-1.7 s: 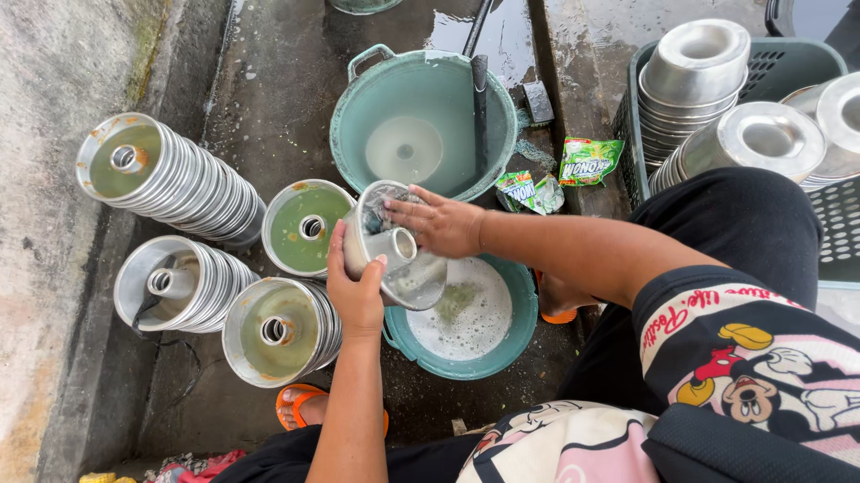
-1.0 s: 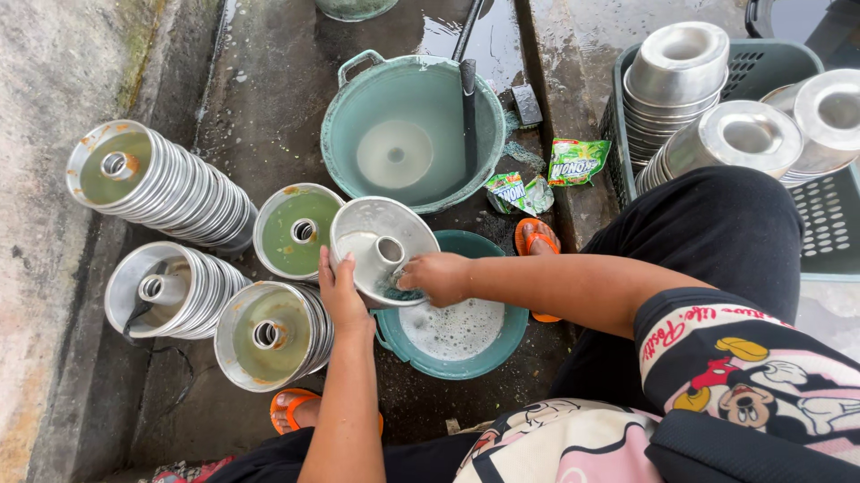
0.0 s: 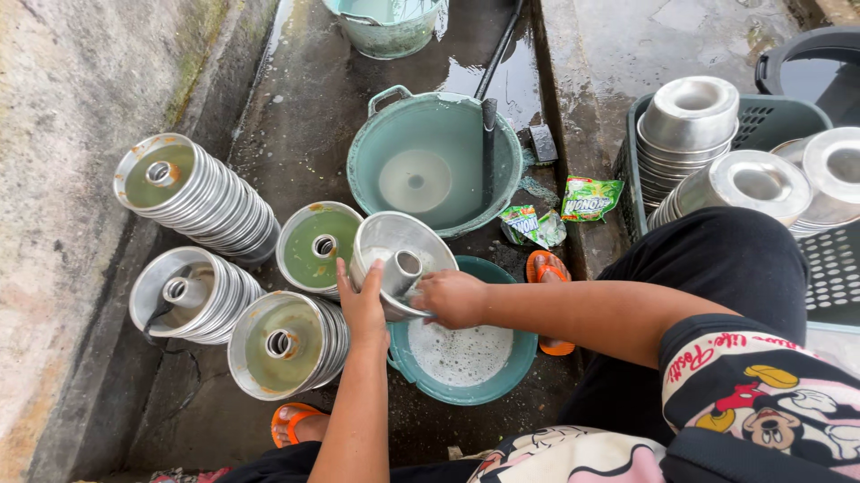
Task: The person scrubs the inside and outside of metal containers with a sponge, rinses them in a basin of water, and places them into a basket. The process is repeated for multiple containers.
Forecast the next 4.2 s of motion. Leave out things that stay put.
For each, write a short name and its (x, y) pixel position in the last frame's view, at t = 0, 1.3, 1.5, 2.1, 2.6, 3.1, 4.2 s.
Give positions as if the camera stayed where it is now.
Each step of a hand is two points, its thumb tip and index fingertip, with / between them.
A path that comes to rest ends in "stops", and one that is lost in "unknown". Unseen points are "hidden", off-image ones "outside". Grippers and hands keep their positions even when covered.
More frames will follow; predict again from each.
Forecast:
aluminium ring cake pan: (404, 264) (435, 279) (449, 301) (387, 282) (379, 269) (388, 266) (417, 272)
dark green scrubbing sponge: (415, 294) (434, 253) (438, 267) (447, 302) (458, 350) (378, 284) (412, 261)
left hand: (383, 264)/(349, 252) (400, 275)/(387, 248) (412, 277)/(411, 255) (392, 286)/(346, 265) (363, 281)/(329, 263) (353, 281)/(336, 267) (387, 276)/(365, 262)
right hand: (428, 318)/(416, 305) (457, 293)/(446, 285) (459, 280)/(431, 280) (445, 302)/(443, 300) (451, 347)/(443, 340) (390, 296)/(374, 288) (411, 244)/(402, 238)

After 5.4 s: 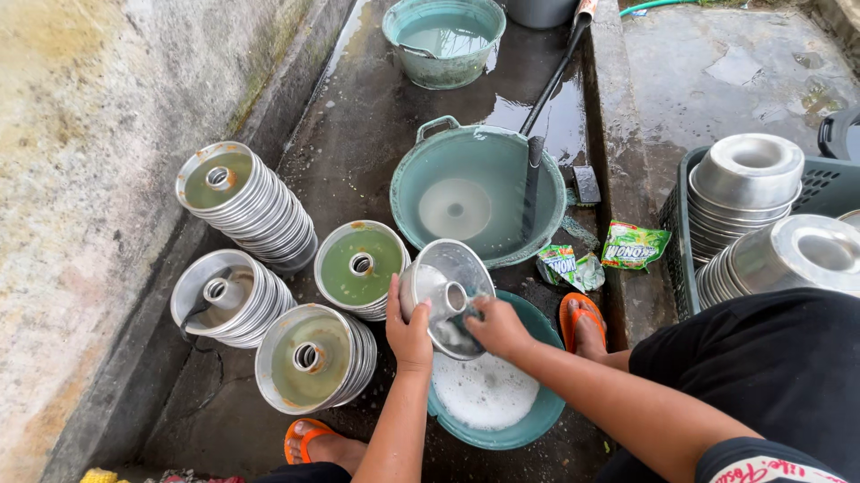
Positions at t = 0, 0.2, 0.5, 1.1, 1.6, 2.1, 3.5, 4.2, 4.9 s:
aluminium ring cake pan: (447, 298) (455, 284) (445, 306) (451, 316) (454, 319) (421, 275) (487, 215) (457, 191) (465, 205)
dark green scrubbing sponge: (469, 319) (439, 322) (465, 338) (514, 266) (456, 267) (479, 293) (495, 359) (468, 348) (479, 377)
left hand: (425, 301)/(398, 273) (418, 299)/(399, 277) (399, 293)/(409, 286) (413, 290)/(412, 306) (439, 295)/(440, 290) (370, 279)/(375, 263) (473, 214)/(466, 211) (467, 224)/(470, 218) (314, 286)/(283, 274)
right hand: (465, 317)/(466, 308) (425, 321)/(421, 312) (484, 356)/(456, 343) (491, 265)/(491, 264) (457, 262)/(452, 253) (478, 260)/(466, 252) (472, 343)/(476, 355) (471, 385)/(469, 382) (488, 392)/(487, 387)

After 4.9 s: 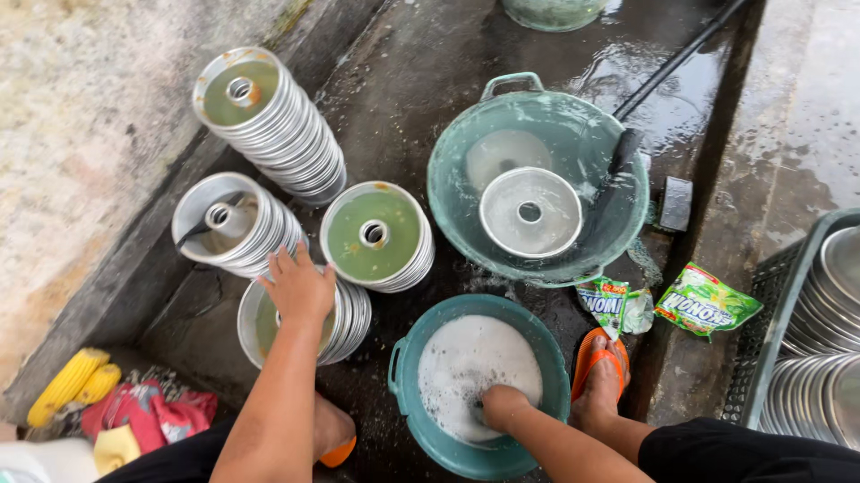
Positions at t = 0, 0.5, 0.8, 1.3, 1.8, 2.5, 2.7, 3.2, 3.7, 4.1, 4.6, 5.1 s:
stack of dirty ring pans: (298, 319) (305, 311) (303, 306) (301, 319) (285, 214) (367, 212) (366, 226) (366, 226) (366, 226) (366, 226) (366, 226) hidden
stack of dirty ring pans: hidden hidden hidden hidden (323, 314) (323, 314) (323, 314) (331, 326) (241, 266) (340, 209) (381, 192) (364, 194)
aluminium ring cake pan: hidden hidden hidden hidden (316, 313) (316, 313) (316, 313) (330, 323) (234, 259) (332, 198) (379, 177) (363, 172)
left hand: (333, 264)/(304, 241) (263, 318)/(239, 312) (264, 311)/(244, 310) (267, 326)/(266, 318) (239, 231)/(243, 218) (323, 221)/(318, 210) (297, 248)/(289, 243) (296, 337)/(292, 321) (171, 260)/(179, 248) (276, 204)/(274, 180) (323, 183)/(304, 171) (307, 177)/(295, 173)
right hand: (486, 415)/(487, 406) (494, 420)/(492, 407) (423, 350)/(431, 350) (339, 318)/(352, 277) (355, 204)/(365, 175) (425, 185)/(430, 175) (414, 189)/(428, 161) (355, 324)/(378, 294) (294, 261)/(323, 230) (394, 178)/(401, 173) (445, 156)/(455, 144) (435, 155)/(439, 145)

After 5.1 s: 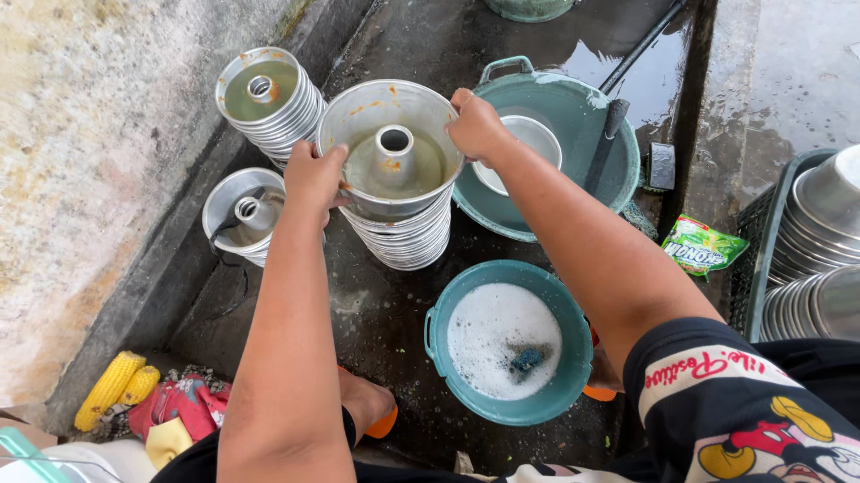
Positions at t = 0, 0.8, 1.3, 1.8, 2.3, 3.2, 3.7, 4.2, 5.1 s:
dark green scrubbing sponge: (525, 360) (510, 357) (511, 332) (466, 295) (489, 277) (456, 324) (471, 332) (470, 333) hidden
aluminium ring cake pan: (392, 144) (437, 298) (442, 286) (455, 284) (495, 307) (473, 292) (473, 296) (476, 298) (488, 304)
left hand: (344, 152)/(328, 154) (404, 303)/(379, 291) (450, 299)/(397, 267) (453, 289)/(411, 261) (455, 294)/(453, 269) (437, 282)/(424, 265) (443, 285)/(424, 269) (441, 290)/(428, 263) (481, 301)/(456, 266)
right hand: (448, 128)/(450, 119) (509, 354)/(504, 342) (510, 337)/(504, 321) (468, 297)/(459, 295) (512, 301)/(496, 294) (464, 345)/(455, 334) (475, 358)/(468, 343) (477, 338)/(481, 336) (474, 342)/(468, 341)

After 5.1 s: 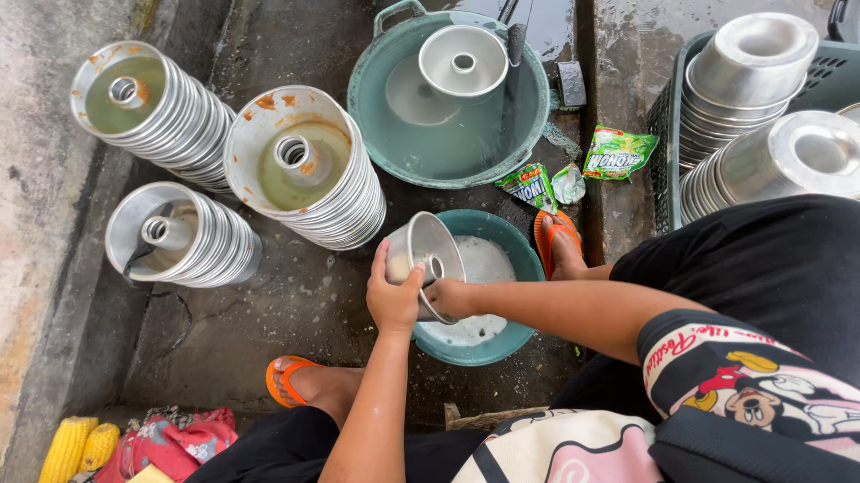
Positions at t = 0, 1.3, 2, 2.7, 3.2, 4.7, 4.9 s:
dark green scrubbing sponge: hidden (467, 270) (459, 241) (476, 228) (484, 240) (463, 277) (461, 269)
aluminium ring cake pan: (426, 267) (456, 249) (466, 235) (471, 221) (478, 243) (451, 253) (451, 249)
left hand: (420, 265)/(386, 238) (423, 230)/(415, 217) (445, 224)/(408, 209) (471, 213)/(423, 188) (466, 231)/(436, 203) (430, 259)/(404, 225) (426, 253)/(401, 226)
right hand: (430, 308)/(425, 309) (477, 284)/(480, 283) (448, 265)/(438, 264) (456, 231)/(439, 230) (478, 268)/(470, 250) (477, 283)/(465, 277) (433, 284)/(423, 281)

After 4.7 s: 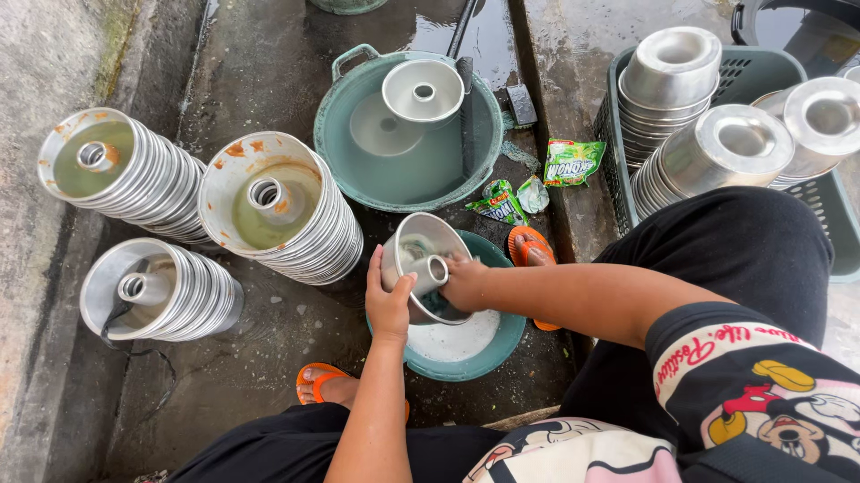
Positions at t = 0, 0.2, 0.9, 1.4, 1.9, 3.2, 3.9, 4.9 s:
dark green scrubbing sponge: (443, 293) (440, 285) (429, 257) (465, 304) (446, 295) (419, 294) (447, 253) (405, 252)
aluminium ring cake pan: (429, 268) (428, 265) (458, 273) (423, 273) (438, 292) (433, 280) (441, 271) (442, 278)
left hand: (408, 276)/(381, 247) (404, 271)/(378, 248) (407, 266)/(409, 249) (444, 301)/(411, 254) (411, 295)/(392, 279) (390, 278)/(392, 262) (414, 277)/(396, 249) (389, 268)/(410, 267)
right hand: (457, 297)/(445, 293) (415, 302)/(405, 301) (452, 254)/(447, 246) (476, 322)/(471, 311) (451, 290)/(433, 290) (430, 295)/(419, 294) (440, 232)/(448, 232) (450, 261)/(440, 260)

